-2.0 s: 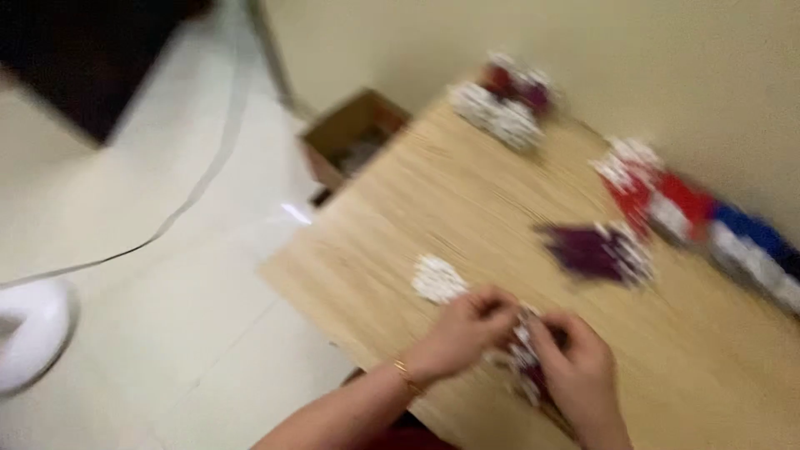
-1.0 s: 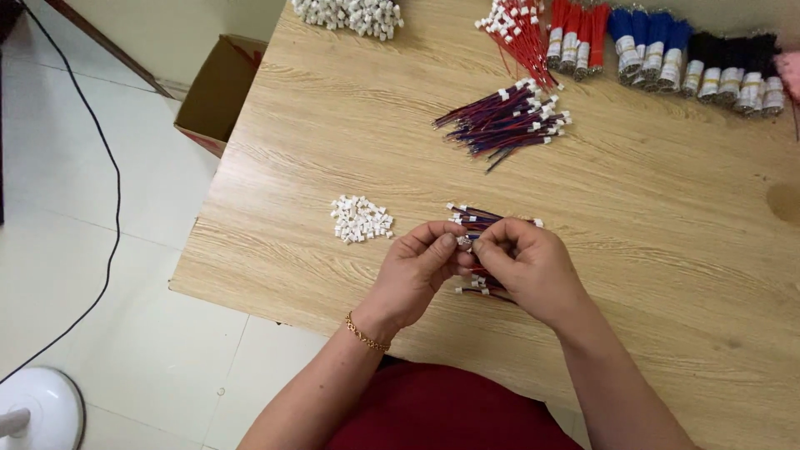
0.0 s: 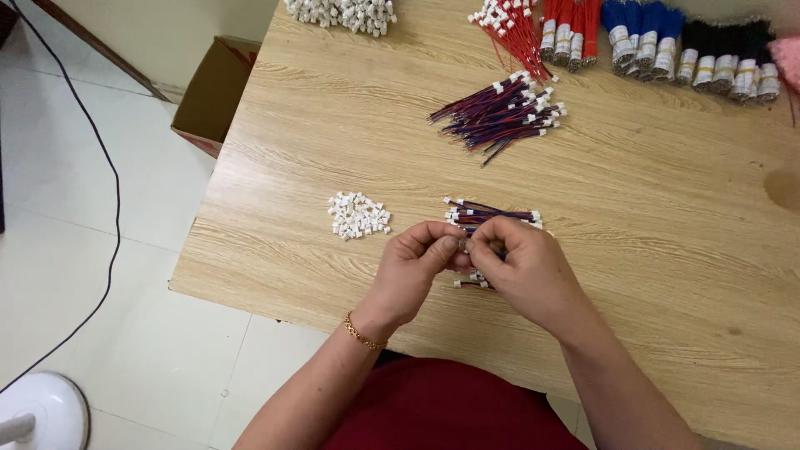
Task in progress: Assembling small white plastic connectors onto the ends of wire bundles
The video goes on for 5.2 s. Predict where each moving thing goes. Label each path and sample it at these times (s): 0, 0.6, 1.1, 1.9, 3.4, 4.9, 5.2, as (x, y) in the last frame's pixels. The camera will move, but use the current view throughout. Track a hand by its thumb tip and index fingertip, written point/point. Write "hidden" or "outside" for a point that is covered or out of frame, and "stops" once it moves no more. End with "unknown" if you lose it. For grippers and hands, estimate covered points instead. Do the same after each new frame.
left hand: (455, 238)/(463, 233) (461, 242)/(468, 239) (453, 228)/(461, 225) (456, 231)/(464, 226) (448, 211)/(457, 203) (479, 226)/(478, 229) (450, 204)/(462, 207)
right hand: (470, 250)/(472, 255) (476, 250)/(473, 254) (470, 244)/(467, 235) (478, 238)/(483, 244) (525, 123)/(524, 113) (490, 223)/(485, 219) (498, 226)/(493, 228)

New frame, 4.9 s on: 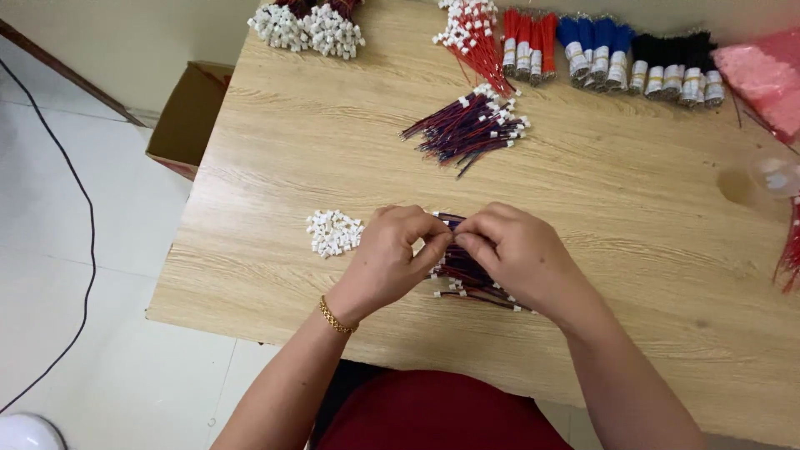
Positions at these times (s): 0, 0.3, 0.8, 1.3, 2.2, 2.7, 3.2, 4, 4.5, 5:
red and blue wire set with white plug: (452, 231) (452, 230) (454, 231) (450, 235) (450, 236) (450, 238) (448, 238) (448, 251) stops
left hand: (451, 237)/(451, 240) (424, 216)/(436, 219) (444, 232)/(445, 233) (440, 230)/(446, 233) (442, 232)/(446, 234) (443, 234)/(449, 234) (441, 235)/(446, 236) (373, 245)/(371, 227) (370, 231)/(368, 221) (407, 231)/(409, 226)
right hand: (462, 234)/(458, 230) (471, 236)/(467, 238) (471, 238)/(464, 240) (457, 240)/(456, 240) (460, 243)/(460, 242) (459, 242)/(463, 242) (458, 243)/(456, 242) (455, 257)/(454, 258) stops

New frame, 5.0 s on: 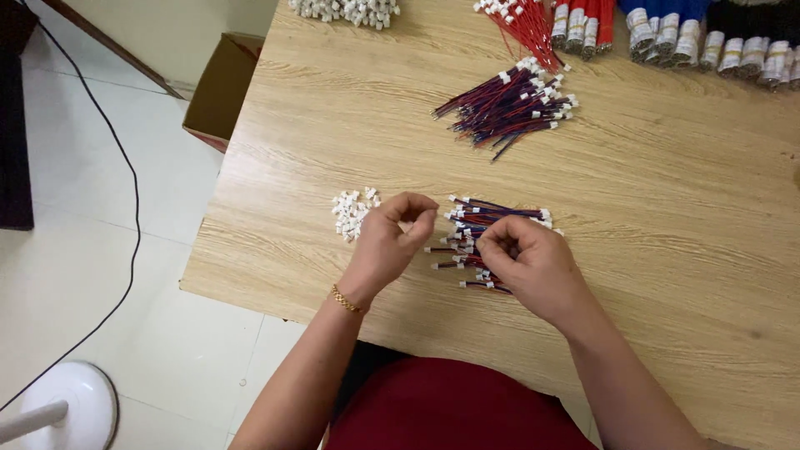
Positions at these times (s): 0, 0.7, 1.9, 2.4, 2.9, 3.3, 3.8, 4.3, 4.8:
red and blue wire set with white plug: (476, 243) (478, 235) (480, 238) (481, 234) (485, 231) (485, 230) (503, 226) hidden hidden
left hand: (434, 218)/(436, 212) (456, 229)/(468, 223) (470, 238)/(477, 230) (467, 225)/(477, 220) (466, 226)/(476, 221) (469, 229)/(476, 222) (457, 222)/(464, 217) (451, 217)/(460, 210) (468, 179)/(471, 157)
right hand: (484, 251)/(483, 251) (484, 245)/(483, 248) (484, 245)/(487, 253) (490, 245)/(484, 233) (493, 237)/(494, 242) (492, 232)/(492, 238) (524, 189)/(524, 183) (546, 91)/(543, 75) (567, 128)/(565, 116)

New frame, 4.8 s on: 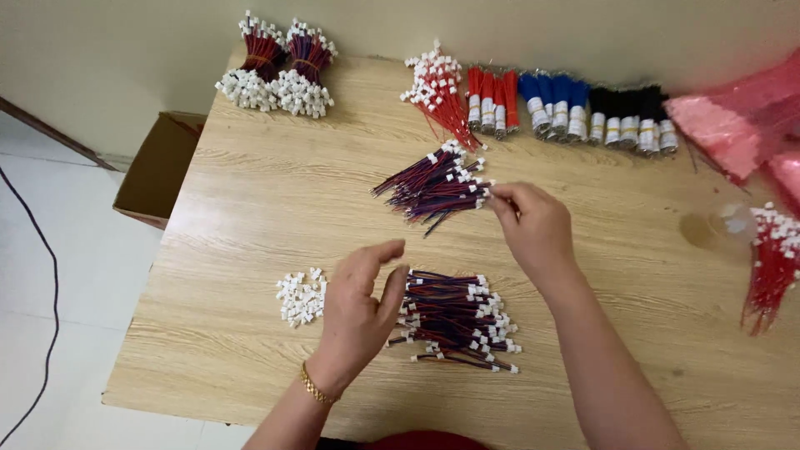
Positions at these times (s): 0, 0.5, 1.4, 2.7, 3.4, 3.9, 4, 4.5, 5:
red and blue wire set with white plug: (460, 194) (461, 295) (431, 308) (433, 298) (432, 301) stops
left hand: (403, 268)/(405, 247) (461, 295)/(469, 283) (429, 318)/(429, 314) (422, 299)/(422, 297) (423, 300)/(427, 298) (424, 298)/(432, 293) (424, 297)/(431, 292) (428, 299)/(431, 297) (331, 286)/(335, 274)
right hand: (489, 207)/(486, 196) (473, 297)/(467, 289) (443, 312)/(439, 310) (449, 306)/(445, 298) (441, 306)/(439, 304) stops

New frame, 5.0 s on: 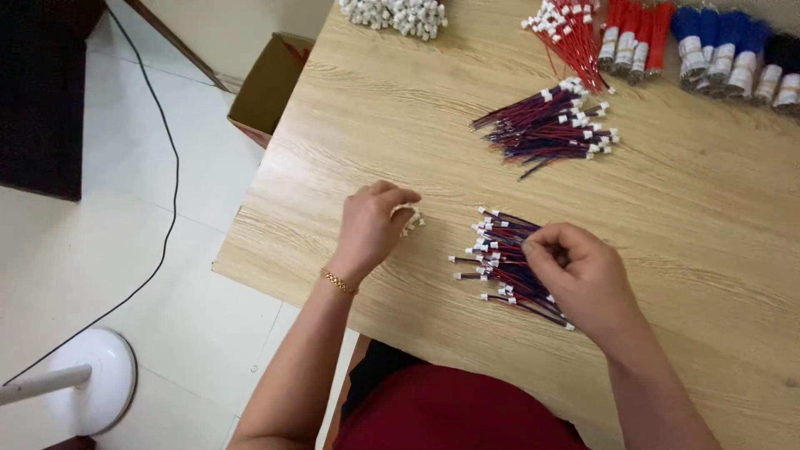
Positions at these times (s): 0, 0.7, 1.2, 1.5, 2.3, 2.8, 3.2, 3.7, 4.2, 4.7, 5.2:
red and blue wire set with white plug: (522, 244) (510, 253) (519, 260) (517, 258) (515, 249) (515, 255) (514, 255) (513, 256) (513, 252) (509, 241) (508, 247)
small white connector: hidden (484, 237) (504, 253) (507, 256) (505, 252) (504, 249) (503, 249) (505, 252) (504, 245) (503, 238) (500, 238)
left hand: (416, 208)/(422, 198) (482, 242)/(480, 232) (502, 255)/(505, 243) (502, 255)/(505, 246) (507, 248)/(507, 244) (496, 240)/(504, 238) (496, 242)/(505, 239) (499, 247)/(506, 242) (503, 249)/(507, 246) (498, 236)/(505, 230) (498, 243)/(505, 240)
right hand: (530, 249)/(530, 245) (516, 262)/(517, 261) (520, 270)/(525, 272) (523, 264)/(526, 267) (522, 254)/(524, 255) (522, 267)/(522, 269) (519, 265)/(518, 267) (519, 264)/(521, 269) (516, 261)/(517, 264) (515, 253)/(512, 253) (512, 257)/(511, 258)

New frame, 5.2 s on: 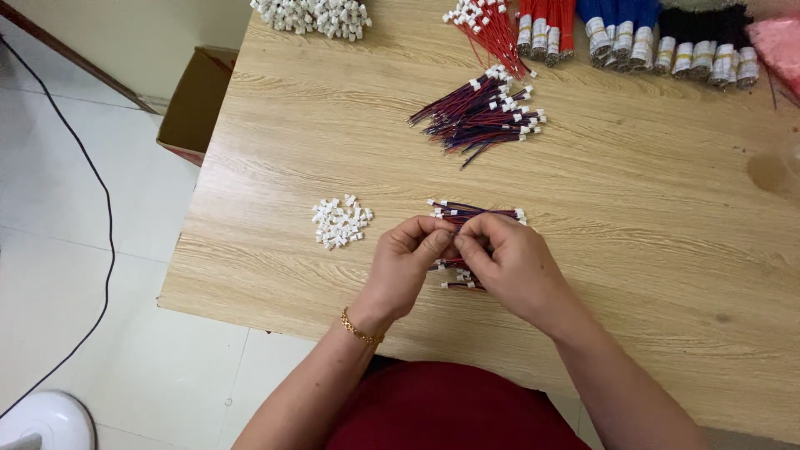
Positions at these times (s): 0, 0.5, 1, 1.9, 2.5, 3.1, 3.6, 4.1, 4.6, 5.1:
red and blue wire set with white plug: hidden hidden hidden hidden (492, 134) (514, 142) (500, 196) (504, 211) (464, 237) (468, 229)
left hand: (447, 232)/(453, 228) (439, 219)/(448, 220) (441, 222)/(450, 222) (448, 222)/(452, 219) (429, 215)/(434, 210) (501, 171)/(503, 131) (499, 205)/(504, 193) (442, 225)/(444, 239) (462, 243)/(461, 243) (454, 231)/(456, 226)
right hand: (460, 243)/(459, 245) (460, 238)/(454, 234) (461, 239)/(469, 237) (465, 224)/(470, 223) (516, 133)/(521, 119) (535, 153)/(536, 140) (517, 199)/(506, 180) (555, 212)/(552, 192) (473, 242)/(472, 239) (484, 233)/(481, 237)

